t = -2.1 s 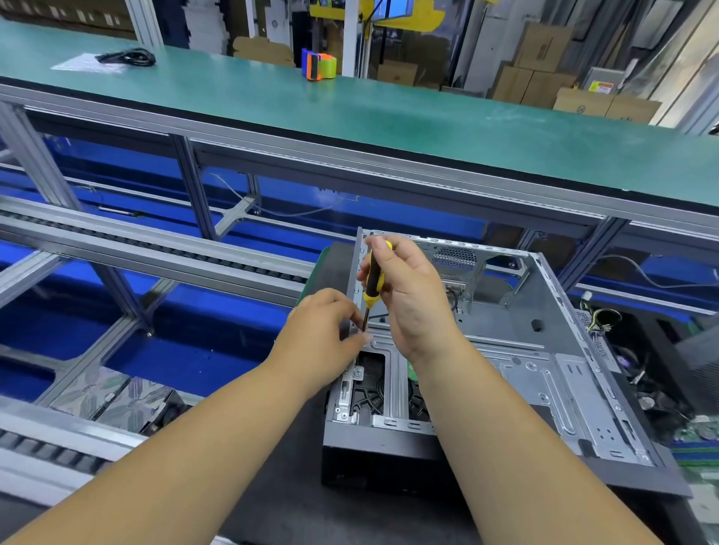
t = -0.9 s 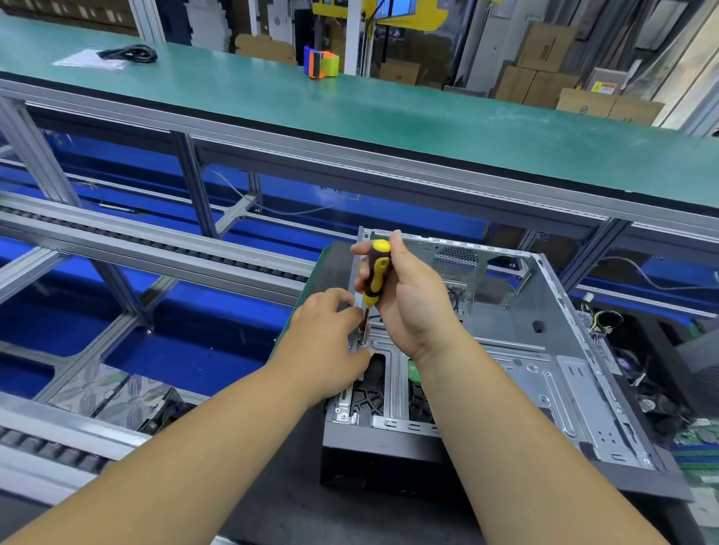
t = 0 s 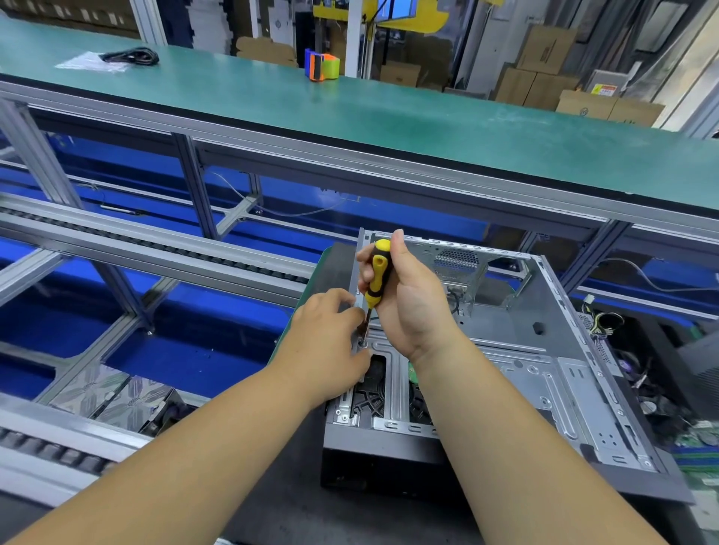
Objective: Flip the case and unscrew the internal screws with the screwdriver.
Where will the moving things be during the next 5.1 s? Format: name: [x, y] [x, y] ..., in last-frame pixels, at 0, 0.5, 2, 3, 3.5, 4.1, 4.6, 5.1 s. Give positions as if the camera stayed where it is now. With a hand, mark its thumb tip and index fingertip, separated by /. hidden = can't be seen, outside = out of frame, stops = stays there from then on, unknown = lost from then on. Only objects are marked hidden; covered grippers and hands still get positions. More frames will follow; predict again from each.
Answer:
yellow and black screwdriver: [375, 288] [399, 277] [385, 289] [373, 284] stops
right hand: [392, 230]/[357, 257] [417, 215]/[381, 241] [388, 253]/[371, 249] [375, 238]/[363, 248] [401, 225]/[363, 254] [384, 239]/[359, 245] [384, 230]/[368, 260] [399, 228]/[362, 251]

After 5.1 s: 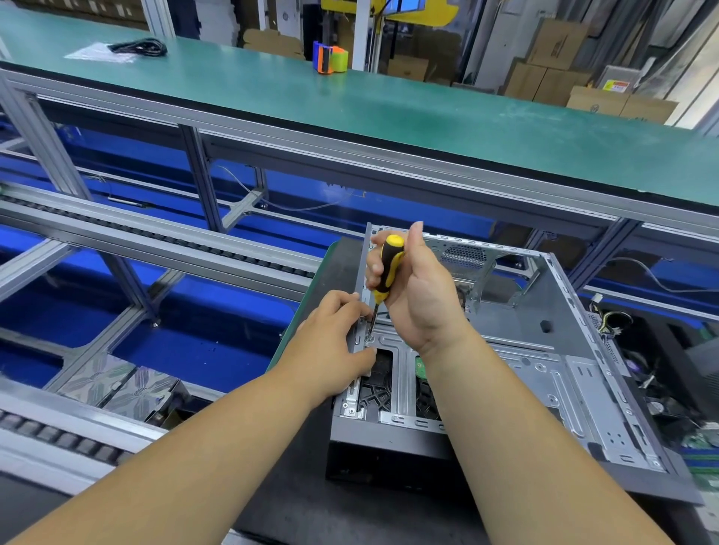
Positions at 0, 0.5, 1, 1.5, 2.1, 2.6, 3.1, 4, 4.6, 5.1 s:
yellow and black screwdriver: [384, 283] [384, 282] [385, 282] [391, 284] [402, 297] [407, 291] [396, 292] [392, 281] [390, 279] [374, 285]
left hand: [375, 350]/[371, 310] [374, 349]/[372, 310] [374, 349]/[372, 310] [377, 349]/[375, 312] [347, 352]/[366, 327] [371, 352]/[367, 316] [382, 346]/[376, 310] [372, 343]/[375, 323] [365, 318]/[385, 304] [375, 308]/[374, 320]
right hand: [410, 222]/[371, 245] [400, 228]/[367, 245] [393, 235]/[383, 248] [404, 225]/[378, 256] [399, 263]/[400, 261] [408, 265]/[410, 264] [401, 247]/[393, 266] [407, 238]/[395, 233] [398, 261]/[391, 230] [376, 270]/[362, 244]

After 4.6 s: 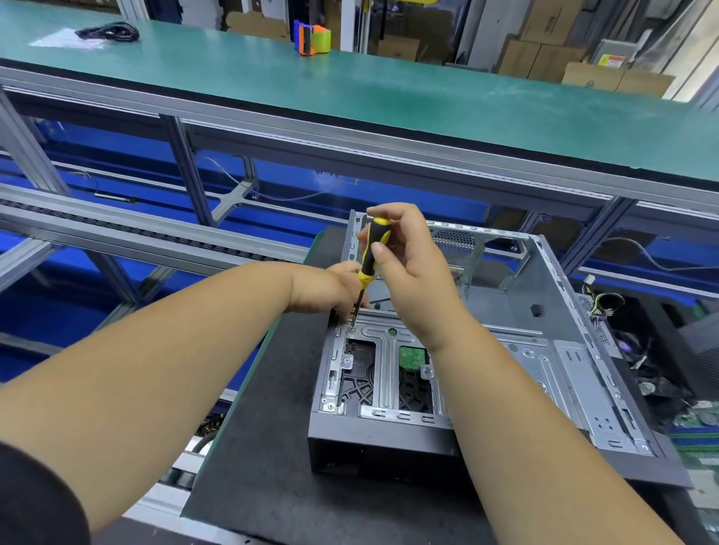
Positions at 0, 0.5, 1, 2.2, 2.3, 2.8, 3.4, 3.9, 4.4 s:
yellow and black screwdriver: [367, 267] [350, 274] [355, 275] [404, 259] [411, 247] [416, 267] [437, 279] stops
left hand: [348, 309]/[368, 293] [357, 298]/[355, 311] [372, 302]/[359, 311] [369, 304]/[342, 316] [367, 307]/[345, 318] [351, 298]/[365, 284] [355, 312]/[359, 313] [356, 323]/[352, 309] [355, 315]/[355, 305]
right hand: [375, 248]/[367, 216] [352, 259]/[334, 232] [347, 249]/[348, 229] [408, 213]/[380, 213] [385, 234]/[380, 226] [407, 239]/[413, 246] [428, 246]/[438, 256] [433, 249]/[443, 258] [431, 251]/[437, 256]

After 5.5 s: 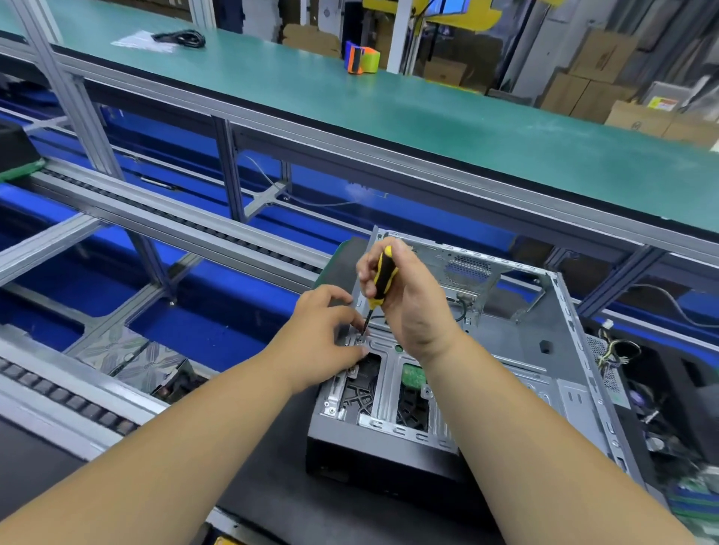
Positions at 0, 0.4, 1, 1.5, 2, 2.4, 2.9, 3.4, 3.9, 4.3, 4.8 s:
yellow and black screwdriver: [381, 285] [374, 283] [382, 292] [387, 294] [376, 314] [373, 319] [372, 321] [358, 320] [361, 313] [363, 315] [361, 304]
left hand: [367, 346]/[364, 330] [367, 351]/[363, 324] [367, 351]/[358, 328] [375, 361]/[355, 313] [361, 374]/[352, 335] [359, 374]/[352, 342] [358, 375]/[355, 352] [370, 335]/[359, 316] [374, 327]/[380, 320] [370, 330]/[376, 315] [366, 326]/[355, 325]
right hand: [386, 245]/[371, 265] [380, 245]/[373, 252] [374, 249]/[381, 259] [387, 250]/[383, 255] [371, 273]/[362, 276] [365, 264]/[363, 289] [374, 260]/[363, 287] [336, 281]/[338, 308] [340, 281]/[361, 286] [347, 296]/[365, 294] [333, 299]/[365, 290]

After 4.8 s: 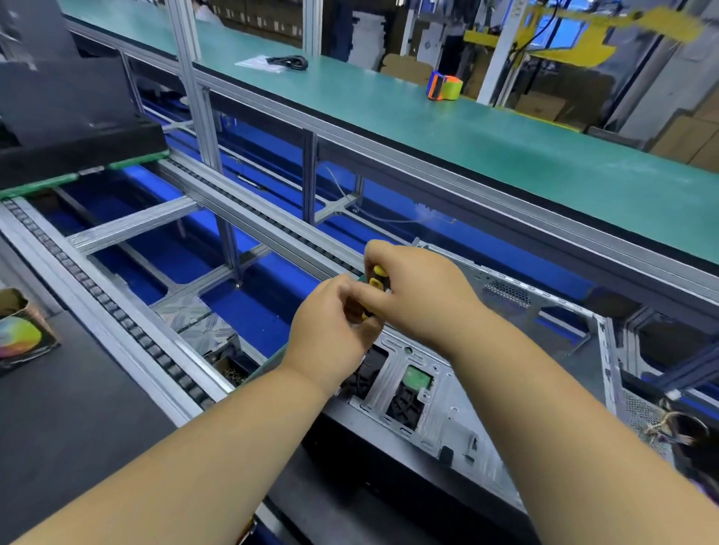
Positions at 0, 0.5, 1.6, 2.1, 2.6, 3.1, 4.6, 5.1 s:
yellow and black screwdriver: [373, 292] [371, 298] [375, 297] [376, 302] [373, 302] [369, 302] [372, 307] [375, 302]
left hand: [376, 316]/[365, 311] [382, 315]/[384, 303] [386, 319]/[378, 304] [391, 316]/[388, 296] [390, 324]/[383, 306] [367, 354]/[359, 344] [365, 356]/[363, 344] [360, 357]/[365, 341]
right hand: [345, 280]/[377, 280] [357, 284]/[368, 282] [372, 291]/[351, 265] [371, 289]/[367, 268] [369, 268]/[367, 259] [376, 261]/[362, 268] [386, 246]/[352, 282] [382, 255]/[363, 271]

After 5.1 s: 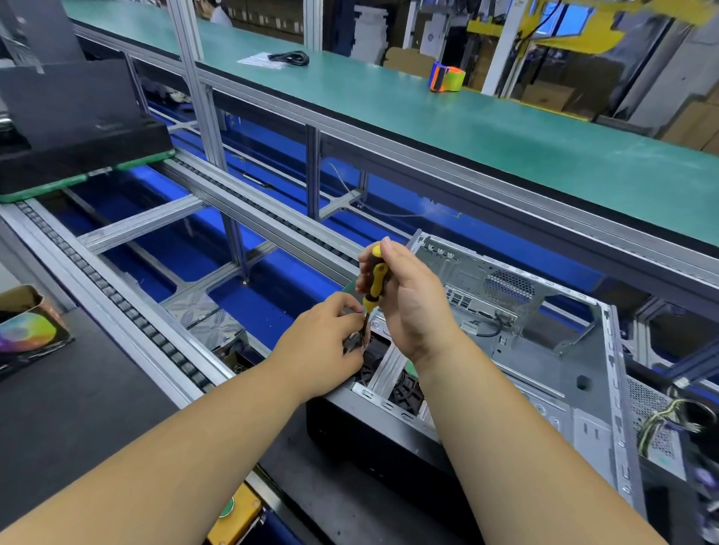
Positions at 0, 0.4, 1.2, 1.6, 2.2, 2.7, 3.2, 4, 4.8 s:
right hand: [380, 244]/[362, 260] [387, 234]/[365, 263] [402, 224]/[373, 260] [399, 240]/[375, 256] [389, 240]/[368, 262] [383, 238]/[372, 264] [389, 241]/[367, 265] [395, 237]/[362, 269] [411, 239]/[372, 266]

